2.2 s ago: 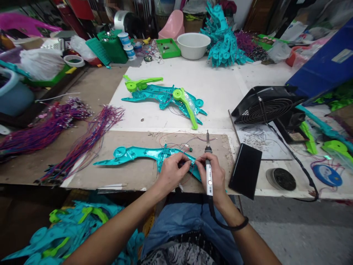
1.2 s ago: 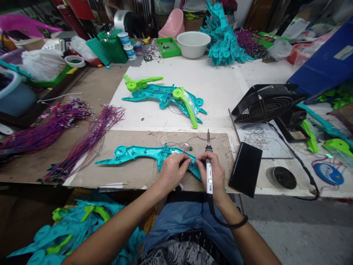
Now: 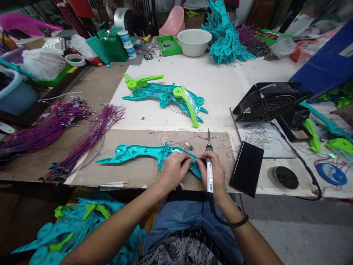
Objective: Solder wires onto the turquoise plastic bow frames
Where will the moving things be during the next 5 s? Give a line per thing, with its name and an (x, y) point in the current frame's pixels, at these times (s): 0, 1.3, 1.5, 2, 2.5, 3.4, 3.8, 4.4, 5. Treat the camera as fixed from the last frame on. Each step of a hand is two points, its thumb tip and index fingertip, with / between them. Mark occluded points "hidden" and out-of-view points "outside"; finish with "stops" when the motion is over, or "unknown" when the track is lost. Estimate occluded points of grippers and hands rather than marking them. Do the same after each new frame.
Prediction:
white soldering iron: (210, 169) (233, 195) (233, 196) (231, 195) (229, 195) (247, 198) (322, 194) (308, 168) (311, 168)
right hand: (199, 159)/(201, 155) (212, 175)/(211, 171) (213, 175)/(209, 172) (211, 175)/(209, 172) (210, 176)/(206, 173) (229, 177)/(227, 172) (301, 168)/(295, 162) (290, 149)/(285, 148) (295, 149)/(290, 148)

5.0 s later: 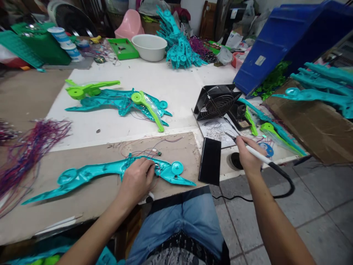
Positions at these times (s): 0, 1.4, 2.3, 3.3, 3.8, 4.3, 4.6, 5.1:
white soldering iron: (252, 151) (198, 192) (191, 178) (174, 176) (182, 187) (192, 202) (192, 202) (183, 184)
right hand: (240, 138)/(238, 137) (179, 177)/(175, 173) (176, 167)/(175, 161) (165, 169)/(158, 164) (166, 178)/(163, 166) (175, 186)/(168, 185) (173, 186)/(166, 186) (170, 174)/(164, 167)

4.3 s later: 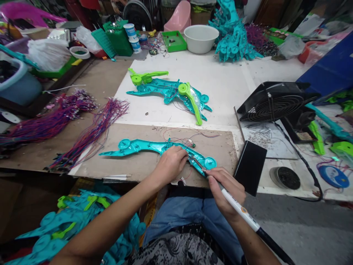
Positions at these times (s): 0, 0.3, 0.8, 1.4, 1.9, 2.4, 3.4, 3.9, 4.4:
white soldering iron: (231, 199) (230, 199) (220, 179) (214, 166) (221, 163) (224, 164) (208, 168) (212, 167) (225, 183)
left hand: (186, 156)/(186, 160) (186, 156)/(187, 160) (187, 156)/(187, 159) (192, 151)/(194, 153) (200, 150)/(200, 155) (200, 153)/(200, 154) (192, 157)/(192, 159) (193, 154)/(194, 155) (200, 162)/(202, 164)
right hand: (211, 178)/(206, 175) (209, 178)/(204, 175) (206, 166)/(203, 158) (202, 156)/(200, 149) (206, 153)/(207, 145) (206, 152)/(208, 145) (201, 160)/(195, 151) (203, 157)/(199, 151) (213, 167)/(213, 162)

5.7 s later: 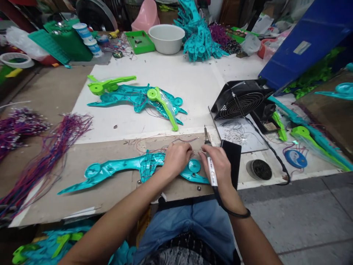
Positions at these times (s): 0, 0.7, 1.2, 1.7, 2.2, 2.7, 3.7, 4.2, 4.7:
white soldering iron: (211, 166) (206, 172) (212, 174) (240, 195) (232, 192) (235, 192) (223, 172) (214, 172) (211, 177)
left hand: (191, 151)/(190, 153) (190, 150)/(189, 152) (192, 153)/(190, 155) (191, 152)/(190, 156) (192, 152)/(190, 155) (191, 151)/(190, 155) (191, 150)/(191, 152) (189, 156)/(189, 159) (184, 160)/(183, 163)
right hand: (202, 154)/(199, 147) (203, 163)/(196, 158) (206, 163)/(200, 157) (219, 176)/(216, 169) (212, 173)/(208, 167) (214, 172)/(209, 165) (209, 159)/(209, 151) (197, 159)/(199, 150) (194, 164)/(194, 158)

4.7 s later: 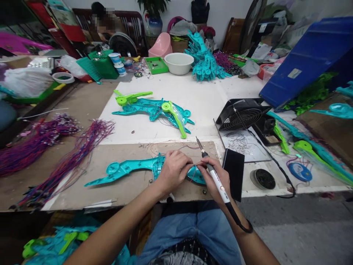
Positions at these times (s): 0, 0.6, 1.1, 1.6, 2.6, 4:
white soldering iron: (216, 179) (210, 186) (205, 185) (201, 166) (220, 167) (210, 187)
turquoise bow frame: (154, 164) (150, 166) (152, 165) (152, 169) (164, 162) (167, 160)
left hand: (192, 163)/(191, 165) (170, 170)/(171, 150) (171, 166)/(178, 156) (169, 161)/(174, 162) (154, 154)/(154, 153) (155, 177)/(161, 157)
right hand: (201, 166)/(201, 161) (200, 176)/(200, 168) (193, 181)/(195, 168) (188, 159)/(188, 152) (208, 159)/(204, 152) (201, 182)/(200, 174)

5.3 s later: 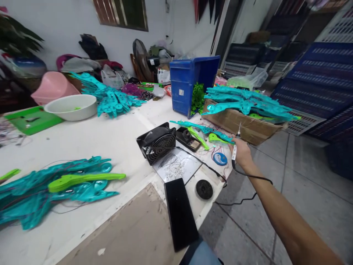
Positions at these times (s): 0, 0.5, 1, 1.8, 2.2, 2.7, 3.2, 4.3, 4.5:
white soldering iron: (235, 149) (235, 150) (238, 151) (244, 151) (257, 146) (259, 141) (260, 139) (234, 238) outside
turquoise bow frame with green arms: (205, 130) (206, 131) (209, 129) (209, 122) (213, 105) (208, 97) (207, 102) (86, 231) outside
right hand: (229, 144)/(229, 140) (233, 145)/(229, 142) (236, 146)/(232, 142) (235, 146)/(237, 142) (243, 140)/(248, 134) (247, 135)/(252, 129) (248, 130)/(252, 124) (203, 212)/(207, 223) outside

